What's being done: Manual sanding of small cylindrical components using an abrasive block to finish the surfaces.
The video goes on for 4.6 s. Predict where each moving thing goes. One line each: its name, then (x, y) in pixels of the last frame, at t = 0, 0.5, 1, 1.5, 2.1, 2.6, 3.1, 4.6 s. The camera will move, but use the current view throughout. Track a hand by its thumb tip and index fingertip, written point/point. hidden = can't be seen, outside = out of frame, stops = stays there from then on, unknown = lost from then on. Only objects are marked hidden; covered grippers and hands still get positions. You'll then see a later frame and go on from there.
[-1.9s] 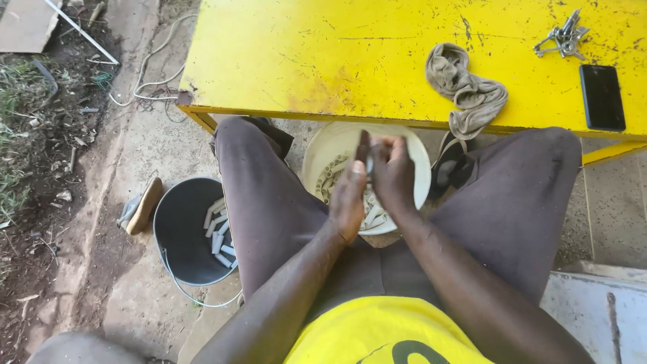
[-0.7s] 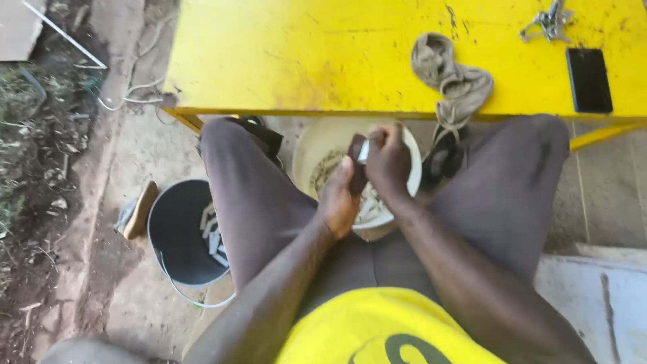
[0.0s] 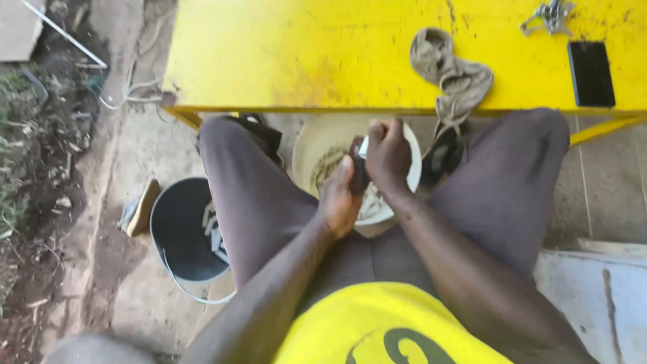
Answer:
dark reddish-brown abrasive block: (358, 162) (352, 152) (350, 152) (353, 161) (354, 148) (353, 147) (352, 147) (352, 123)
small white tube: (364, 148) (363, 139) (358, 138) (359, 145) (389, 124) (401, 126) hidden (361, 130)
left hand: (347, 151)/(362, 149) (341, 149)/(352, 133) (346, 151)/(354, 131) (338, 153)/(354, 151) (336, 141)/(360, 132) (334, 141)/(355, 130) (337, 148)/(354, 136) (346, 123)/(353, 113)
right hand: (377, 124)/(380, 129) (370, 119)/(364, 122) (364, 117)/(368, 120) (369, 127)/(374, 125) (399, 107)/(390, 112) (402, 108)/(384, 110) (358, 129)/(364, 134) (372, 101)/(373, 105)

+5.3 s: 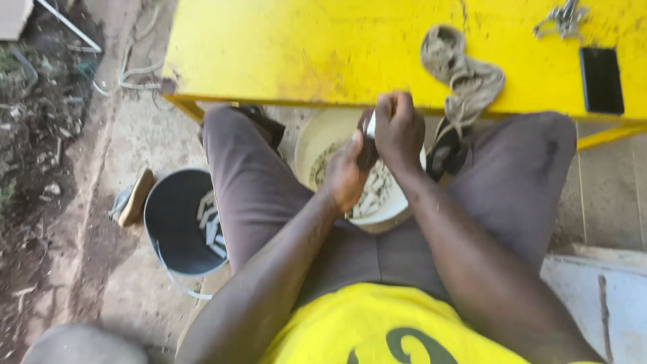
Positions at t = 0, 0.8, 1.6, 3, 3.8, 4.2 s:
small white tube: (372, 125) (415, 99) (363, 132) (405, 110) (369, 137) (366, 131)
left hand: (362, 126)/(377, 118) (362, 140)/(369, 115) (340, 124)/(377, 112) (358, 143)/(362, 129) (358, 137)/(360, 117) (353, 147)/(359, 133)
right hand: (387, 96)/(390, 103) (419, 77)/(402, 83) (371, 105)/(376, 108) (417, 91)/(416, 93) (369, 116)/(377, 115) (378, 103)/(381, 110)

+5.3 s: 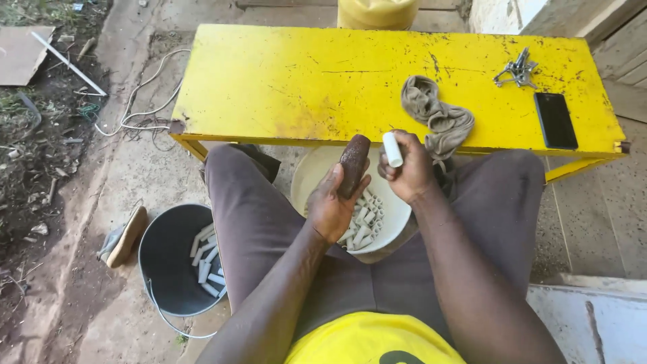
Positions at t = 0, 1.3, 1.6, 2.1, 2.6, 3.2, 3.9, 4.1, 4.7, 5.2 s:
small white tube: (392, 150) (356, 191) (365, 158) (357, 168) (353, 174) (376, 153) (377, 156) (371, 161) (365, 158) (368, 157)
left hand: (338, 164)/(350, 149) (338, 170)/(347, 160) (336, 167)/(347, 157) (349, 197)/(345, 162) (355, 208)/(354, 170) (354, 203)/(355, 167) (374, 194)/(357, 155) (339, 169)/(358, 165) (340, 165)/(353, 144) (344, 166)/(360, 151)
right hand: (396, 131)/(389, 139) (346, 170)/(363, 167) (372, 152)/(376, 136) (343, 173)/(358, 158) (343, 177)/(356, 167) (370, 152)/(380, 144) (372, 161)/(376, 144) (363, 168)/(367, 153) (352, 162)/(365, 151) (351, 162)/(369, 154)

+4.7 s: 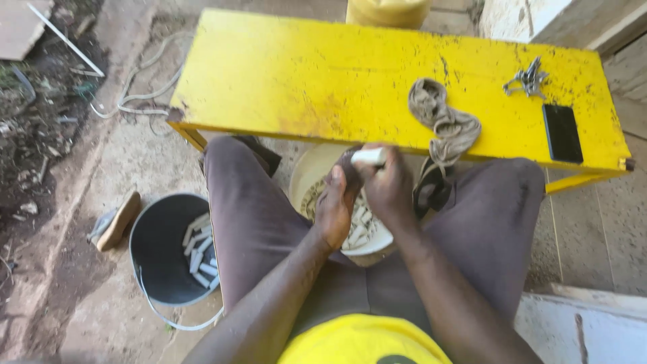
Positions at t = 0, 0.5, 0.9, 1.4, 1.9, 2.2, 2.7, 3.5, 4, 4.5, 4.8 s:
small white tube: (368, 157) (371, 156) (389, 154) (366, 173) (364, 175) (419, 147) (402, 183) (394, 192) (398, 190) (412, 156) (403, 153)
left hand: (342, 163)/(357, 142) (346, 164)/(363, 149) (342, 175)/(360, 160) (355, 189)/(364, 174) (355, 176)/(364, 152) (351, 172)/(357, 182) (324, 209)/(320, 217) (343, 210)/(336, 211) (330, 216)/(323, 217) (356, 176)/(352, 179) (356, 178)/(357, 169)
right hand: (354, 160)/(369, 149) (353, 160)/(372, 152) (371, 155)/(390, 150) (355, 176)/(357, 164) (360, 172)/(361, 172) (415, 139)/(411, 142) (400, 171)/(392, 182) (388, 178)/(384, 196) (392, 180)/(388, 192) (406, 157)/(403, 151) (409, 143)/(390, 147)

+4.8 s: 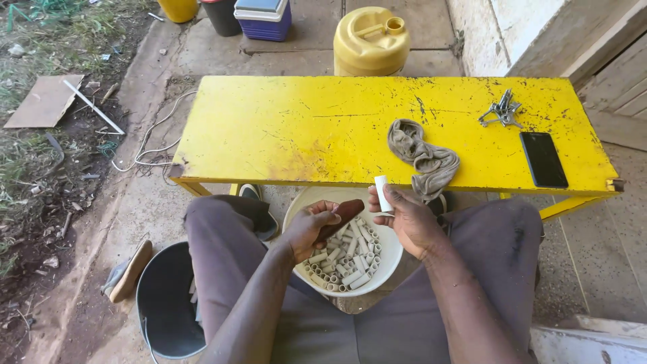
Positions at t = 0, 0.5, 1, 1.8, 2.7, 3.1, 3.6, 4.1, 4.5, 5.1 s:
dark reddish-brown abrasive block: (340, 217) (336, 220) (345, 216) (341, 210) (336, 218) (334, 217) (340, 215) (336, 214) (336, 218) (325, 207)
small white tube: (383, 193) (378, 193) (377, 193) (359, 201) (344, 211) (343, 223) (343, 226) (344, 229) (346, 216) (335, 226)
left hand: (341, 220)/(342, 211) (338, 225)/(343, 214) (365, 253)/(348, 197) (341, 215)/(338, 193) (324, 230)/(358, 226) (316, 212)/(351, 208) (326, 213)/(352, 209) (323, 217)/(343, 203) (335, 210)/(348, 195) (316, 210)/(335, 196)
right hand: (387, 184)/(371, 188) (387, 185)/(365, 186) (385, 185)/(362, 188) (356, 202)/(355, 191) (343, 207)/(351, 214) (344, 221)/(352, 229) (349, 225)/(356, 233) (334, 215)/(350, 216) (349, 199)/(355, 206) (336, 225)/(342, 226)

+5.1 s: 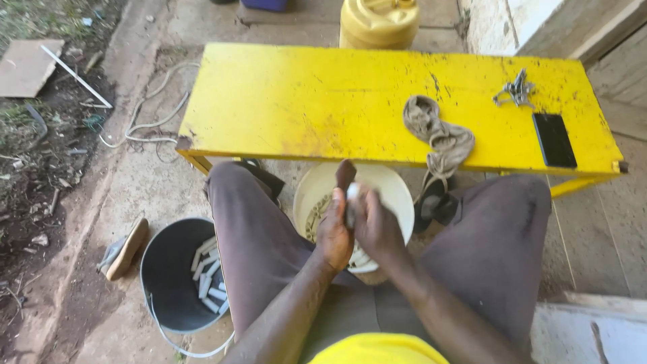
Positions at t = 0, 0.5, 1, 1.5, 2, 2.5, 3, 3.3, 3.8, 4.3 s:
dark reddish-brown abrasive block: (345, 182) (354, 197) (319, 117) (308, 102) (311, 101) (315, 106) (306, 131) (306, 135) (321, 121) (327, 114)
small white tube: (352, 202) (373, 180) (346, 215) (344, 218) (343, 221) (341, 224) (353, 193) (357, 188) (206, 196) hidden
left hand: (337, 185)/(354, 171) (347, 189)/(364, 187) (304, 115)/(326, 106) (290, 106)/(319, 98) (296, 104)/(321, 94) (299, 109)/(321, 98) (291, 127)/(311, 117) (291, 132)/(310, 120) (311, 118)/(324, 102) (314, 109)/(328, 107)
right hand: (353, 201)/(358, 202) (379, 167)/(377, 170) (338, 214)/(337, 210) (330, 229)/(336, 226) (329, 220)/(330, 224) (336, 211)/(333, 219) (350, 207)/(337, 169) (352, 202)/(349, 184) (198, 205)/(194, 176) (366, 205)/(363, 203)

